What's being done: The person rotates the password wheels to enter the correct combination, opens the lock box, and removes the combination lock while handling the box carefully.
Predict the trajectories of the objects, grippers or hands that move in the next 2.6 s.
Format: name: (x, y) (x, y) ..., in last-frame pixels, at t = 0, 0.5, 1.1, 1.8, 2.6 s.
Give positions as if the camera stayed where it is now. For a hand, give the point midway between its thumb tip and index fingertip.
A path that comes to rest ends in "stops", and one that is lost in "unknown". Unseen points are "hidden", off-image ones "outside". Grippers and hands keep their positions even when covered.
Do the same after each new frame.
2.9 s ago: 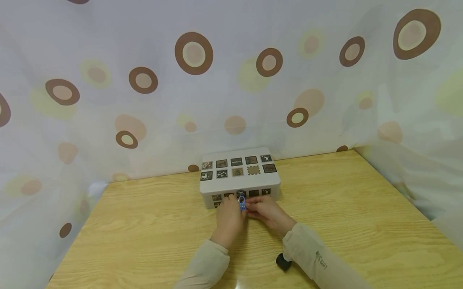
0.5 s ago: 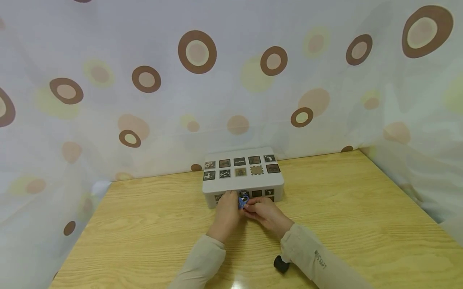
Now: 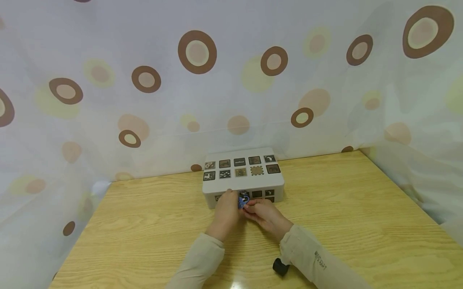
small blue combination padlock: (244, 203) (244, 203) (250, 205) (261, 210) (295, 209)
left hand: (245, 202) (246, 202) (252, 203) (267, 209) (295, 206)
right hand: (250, 203) (251, 204) (257, 207) (270, 210) (302, 204)

